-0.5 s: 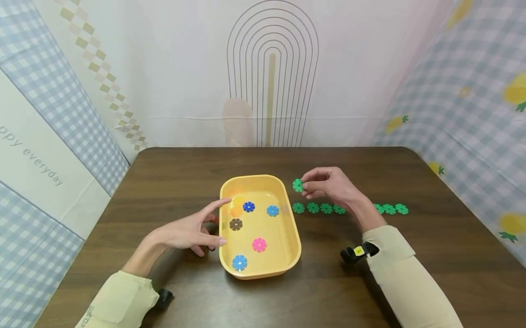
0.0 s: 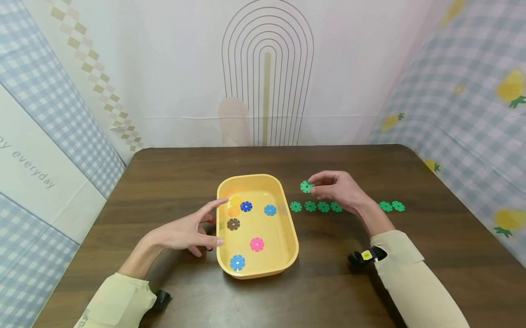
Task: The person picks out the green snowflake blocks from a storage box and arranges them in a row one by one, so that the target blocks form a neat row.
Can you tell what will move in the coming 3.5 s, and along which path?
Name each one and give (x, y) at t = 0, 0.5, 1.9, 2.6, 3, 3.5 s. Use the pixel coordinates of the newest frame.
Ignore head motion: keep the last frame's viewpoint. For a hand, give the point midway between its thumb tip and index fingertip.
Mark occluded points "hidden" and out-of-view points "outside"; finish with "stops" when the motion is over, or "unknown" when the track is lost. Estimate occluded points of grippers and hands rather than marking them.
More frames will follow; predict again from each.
green snowflake block: (307, 187) (324, 188) (384, 189) (410, 201) (412, 204) (412, 205)
right hand: (311, 187) (328, 187) (386, 188) (411, 200) (413, 204) (412, 206)

